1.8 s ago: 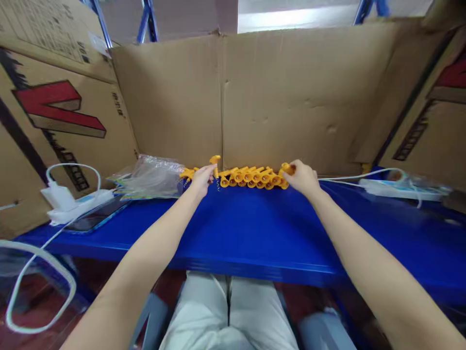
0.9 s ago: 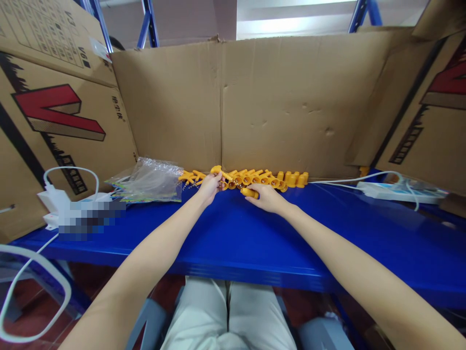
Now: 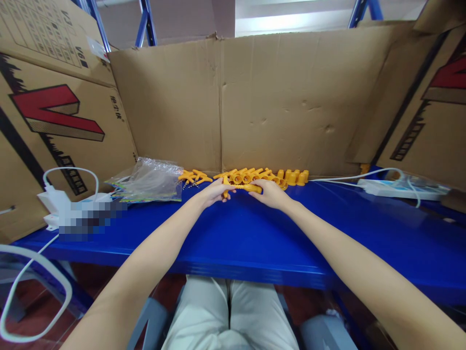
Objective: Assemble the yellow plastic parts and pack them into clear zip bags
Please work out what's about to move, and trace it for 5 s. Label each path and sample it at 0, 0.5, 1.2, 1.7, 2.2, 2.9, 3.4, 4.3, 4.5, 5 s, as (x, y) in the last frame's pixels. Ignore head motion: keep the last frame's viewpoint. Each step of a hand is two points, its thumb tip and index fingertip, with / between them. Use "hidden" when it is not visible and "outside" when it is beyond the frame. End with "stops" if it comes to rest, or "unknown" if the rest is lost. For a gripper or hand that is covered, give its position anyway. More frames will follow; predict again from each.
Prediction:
left hand: (237, 188)/(237, 181) (231, 191)/(234, 181) (230, 192)/(231, 186) stops
right hand: (250, 192)/(247, 185) (251, 191)/(249, 179) (253, 178)/(259, 194) (252, 180)/(251, 188) (252, 178)/(257, 193) (254, 179)/(250, 185) (252, 188)/(249, 184) (252, 183)/(253, 190) stops

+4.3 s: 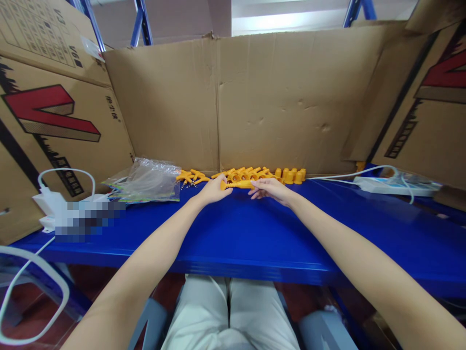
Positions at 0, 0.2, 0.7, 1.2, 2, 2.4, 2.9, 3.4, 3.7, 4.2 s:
yellow plastic T-handle: (228, 185) (228, 185) (228, 185) (228, 185) (228, 186) (228, 185) (226, 171) (231, 165) (229, 171) (229, 170)
yellow plastic bell-shaped socket: (245, 184) (245, 184) (246, 184) (245, 184) (245, 185) (245, 185) (246, 164) (235, 174) (234, 178) (234, 178)
left hand: (231, 190)/(227, 184) (231, 189)/(227, 184) (231, 189)/(227, 185) (232, 189)/(227, 185) (232, 191)/(227, 184) (231, 190)/(226, 183) (232, 186)/(223, 163) (226, 188)/(227, 181) (227, 190)/(227, 188) (227, 191)/(228, 193)
right hand: (250, 182)/(251, 189) (249, 181)/(251, 188) (249, 180)/(251, 188) (249, 180)/(250, 188) (250, 180)/(251, 188) (249, 178)/(249, 187) (251, 160)/(249, 162) (238, 176)/(233, 170) (237, 176)/(236, 171) (290, 175)/(290, 168)

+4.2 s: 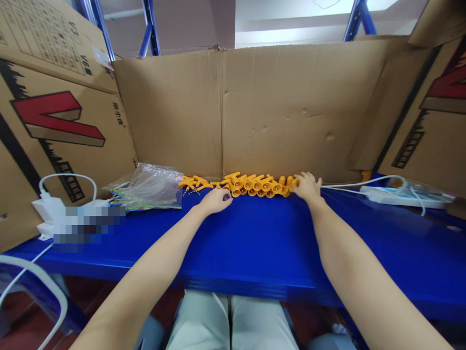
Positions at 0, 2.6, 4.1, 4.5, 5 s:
yellow plastic T-handle: hidden (196, 168) (228, 188) (229, 195) (228, 191)
left hand: (231, 199)/(231, 201) (199, 168)/(191, 163) (227, 184)/(226, 176) (228, 201)/(230, 195) (224, 198)/(227, 192)

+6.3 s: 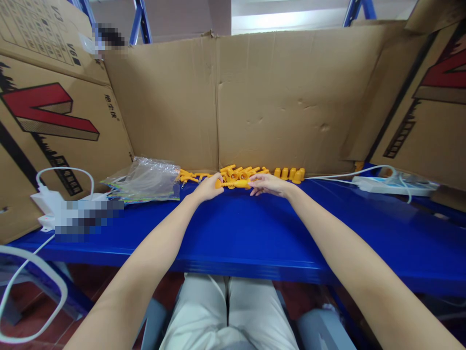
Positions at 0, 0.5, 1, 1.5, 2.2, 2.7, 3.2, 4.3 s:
right hand: (248, 184)/(249, 183) (248, 173)/(250, 187) (248, 181)/(249, 185) (248, 181)/(248, 185) (248, 182)/(248, 187) (248, 181)/(249, 188) (251, 174)/(248, 180) (246, 180)/(247, 183)

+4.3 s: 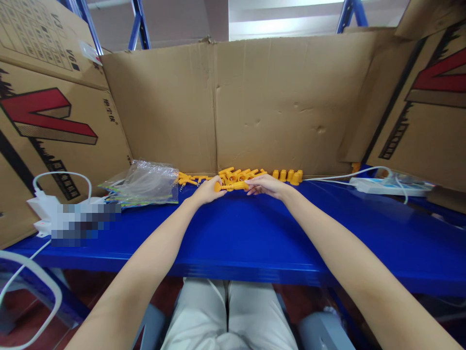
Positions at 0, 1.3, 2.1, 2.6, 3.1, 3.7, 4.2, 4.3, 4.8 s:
yellow plastic T-handle: (222, 187) (221, 169) (216, 177) stops
yellow plastic bell-shaped socket: (240, 186) (226, 179) (221, 184) stops
left hand: (225, 192)/(221, 186) (215, 195)/(214, 198) (216, 196)/(214, 198) (218, 199)/(215, 199) (218, 199)/(216, 199) (196, 175)/(198, 169) (206, 184)/(206, 181) (203, 185)/(203, 182) (198, 182)/(197, 181)
right hand: (244, 183)/(245, 186) (227, 177)/(220, 171) (234, 170)/(233, 162) (286, 181)/(290, 176) (286, 185)/(286, 183) (288, 188)/(288, 185) stops

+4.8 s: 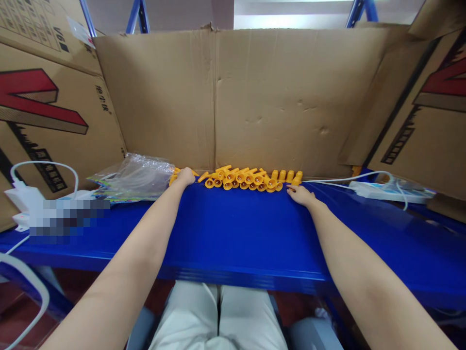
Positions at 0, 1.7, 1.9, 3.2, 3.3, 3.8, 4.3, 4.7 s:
yellow plastic T-handle: hidden hidden hidden (203, 190) (208, 192) (217, 194) (207, 182) (206, 171)
yellow plastic bell-shaped socket: (296, 182) (296, 182) (296, 182) (296, 182) (296, 182) (296, 182) (293, 181) (279, 164)
right hand: (287, 189)/(286, 186) (287, 189)/(286, 186) (287, 189)/(286, 186) (287, 189)/(287, 186) (287, 189)/(287, 186) (287, 188)/(286, 185) (286, 187)/(286, 185) (275, 168)/(277, 157)

